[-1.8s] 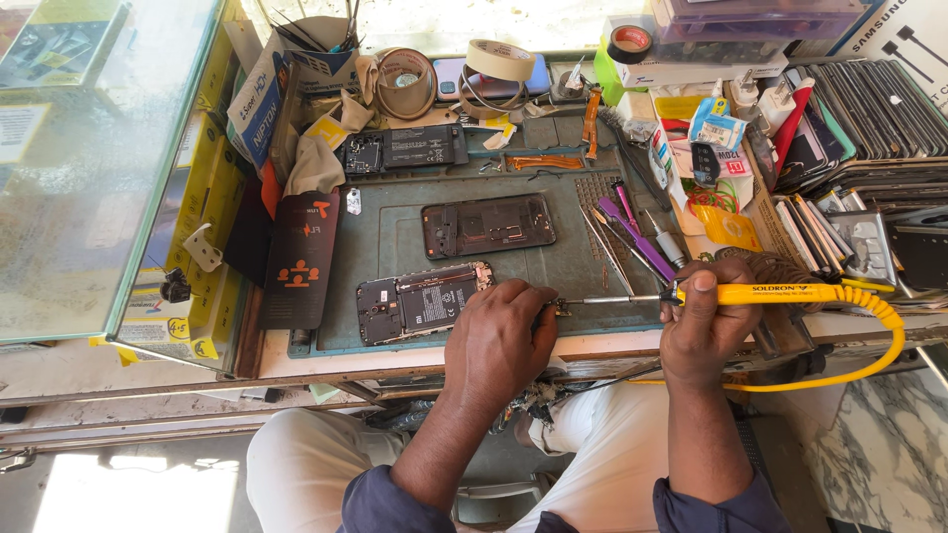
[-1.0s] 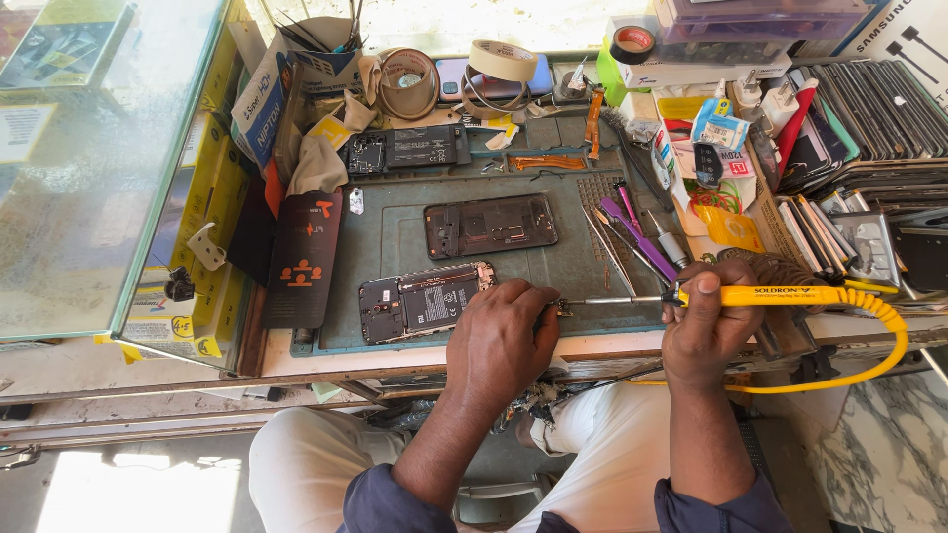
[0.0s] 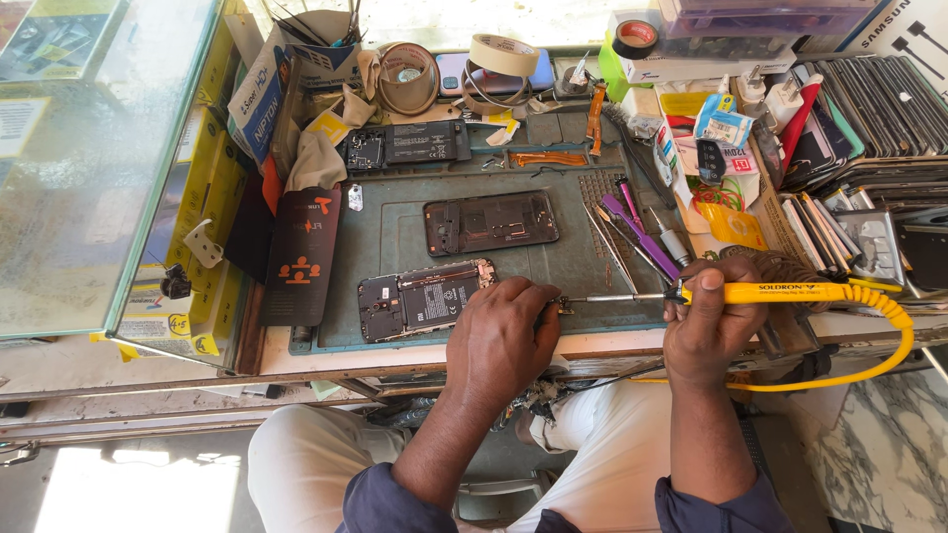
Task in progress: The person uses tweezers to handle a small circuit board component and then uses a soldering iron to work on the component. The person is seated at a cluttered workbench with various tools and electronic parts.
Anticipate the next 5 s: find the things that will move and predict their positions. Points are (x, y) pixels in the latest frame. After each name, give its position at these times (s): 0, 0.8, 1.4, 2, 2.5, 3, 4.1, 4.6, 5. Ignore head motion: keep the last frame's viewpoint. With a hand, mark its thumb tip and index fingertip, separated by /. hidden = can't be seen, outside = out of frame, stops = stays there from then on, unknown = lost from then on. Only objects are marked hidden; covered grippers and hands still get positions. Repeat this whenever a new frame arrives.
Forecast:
right hand: (712, 277)/(702, 288) (709, 276)/(699, 287) (715, 273)/(703, 284) (710, 274)/(699, 285) (711, 274)/(700, 285) (712, 273)/(700, 286) (715, 276)/(704, 288) (701, 278)/(692, 285) (737, 271)/(718, 288)

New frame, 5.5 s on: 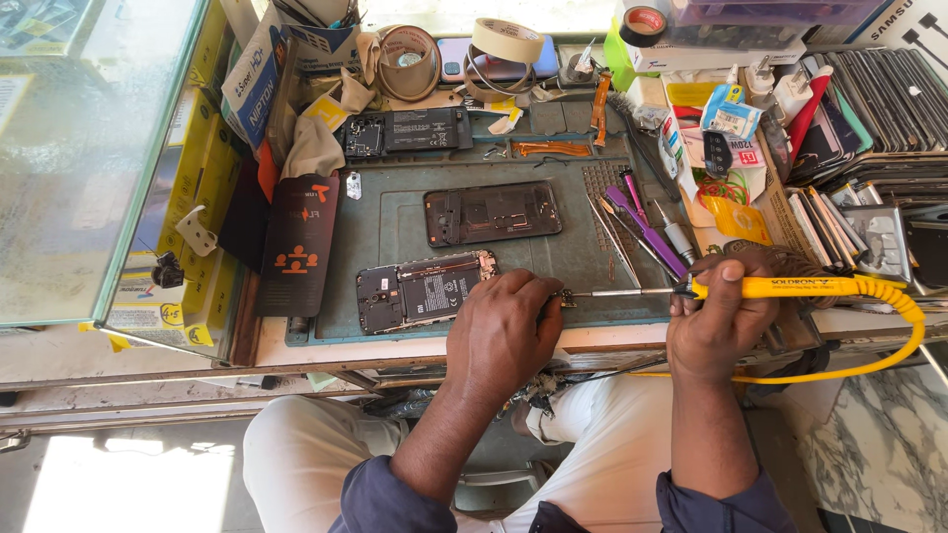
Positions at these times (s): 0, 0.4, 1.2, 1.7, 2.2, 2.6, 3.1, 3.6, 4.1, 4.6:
yellow soldering iron: (758, 287) (757, 285) (751, 287) (779, 280) (766, 267) (777, 274) (756, 271) (757, 273) (755, 273) (749, 272)
right hand: (734, 263)/(717, 278) (728, 265)/(712, 280) (716, 270)/(703, 281) (766, 257)/(749, 263) (732, 253)/(737, 242) (755, 258)/(734, 259) (724, 253)/(709, 266) (728, 254)/(711, 269) (719, 260)/(705, 275) (709, 261)/(698, 274)

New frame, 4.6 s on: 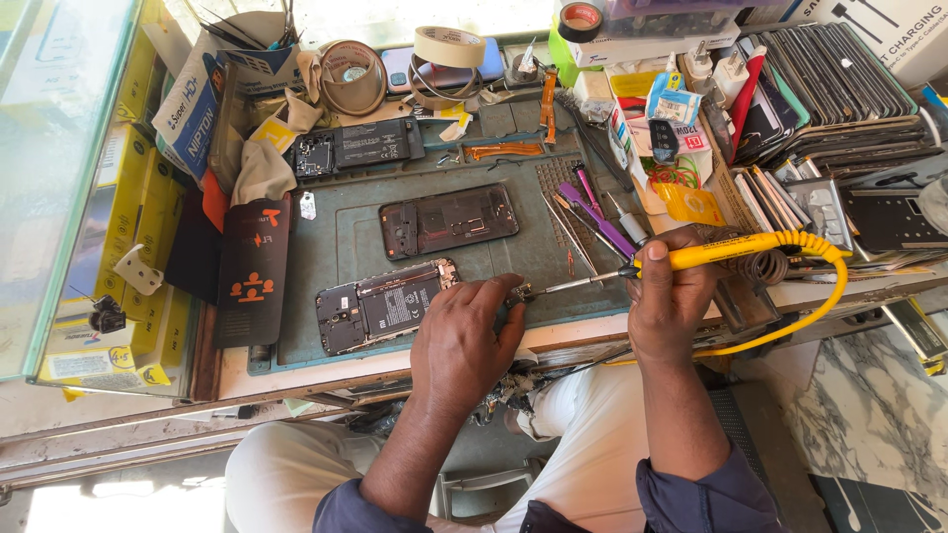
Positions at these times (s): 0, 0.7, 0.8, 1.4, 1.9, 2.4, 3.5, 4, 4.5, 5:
yellow soldering iron: (696, 256) (696, 255) (699, 259) (701, 263) (699, 266) (707, 275) (700, 274) stops
right hand: (656, 249)/(649, 262) (659, 250)/(652, 264) (665, 250)/(658, 263) (661, 254)/(657, 265) (662, 262)/(658, 267) (673, 272)/(665, 268) (667, 269)/(657, 271) stops

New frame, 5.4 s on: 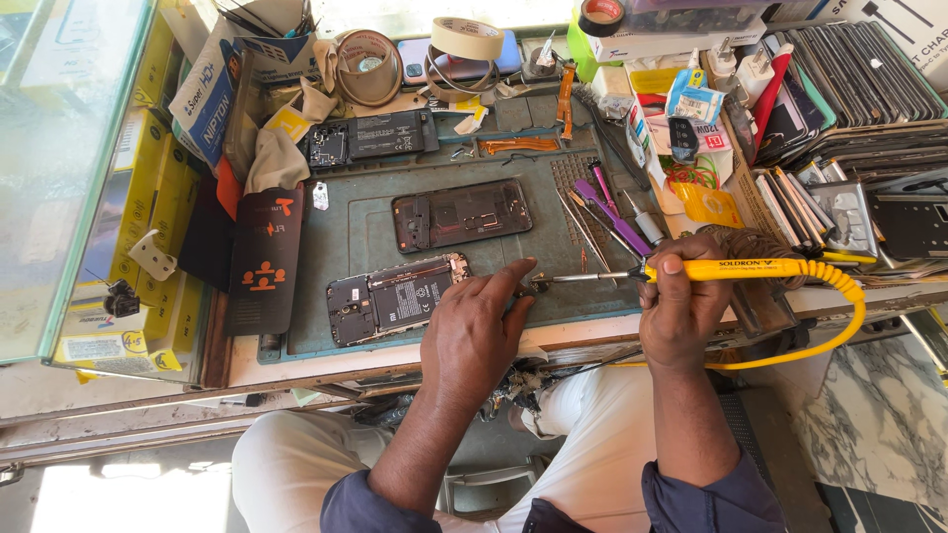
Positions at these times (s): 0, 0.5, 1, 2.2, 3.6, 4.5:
yellow soldering iron: (708, 269) (704, 265) (727, 267) (763, 293) (826, 368) (826, 368)
silver tweezers: (588, 240) (588, 240) (588, 240) (588, 240) (588, 240) (625, 266)
left hand: (528, 300)/(526, 259) (529, 300)/(525, 260) (530, 301)/(523, 259) (526, 303)/(523, 267) (520, 303)/(519, 278) (523, 307)/(518, 300)
right hand: (669, 259)/(665, 266) (667, 255)/(661, 264) (693, 253)/(684, 262) (747, 277)/(733, 279) (645, 332)/(654, 331) (620, 248)/(611, 220)

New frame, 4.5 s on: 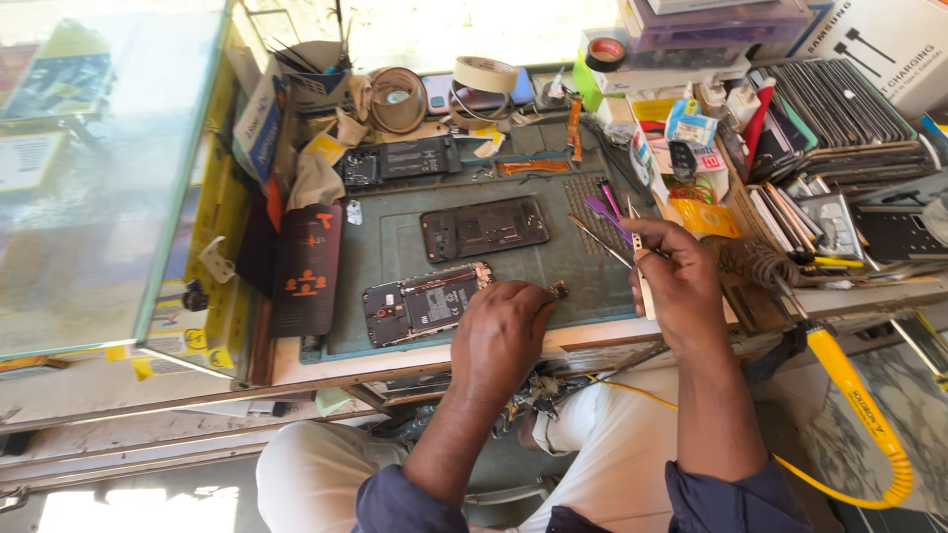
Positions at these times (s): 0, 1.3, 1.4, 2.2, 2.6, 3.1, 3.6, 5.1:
silver tweezers: (641, 269) (698, 273) (685, 285) (630, 297) stops
right hand: (638, 252)/(628, 227) (673, 274)/(690, 267) (668, 281)/(678, 279) (609, 295)/(608, 290) (605, 296)/(599, 296) stops

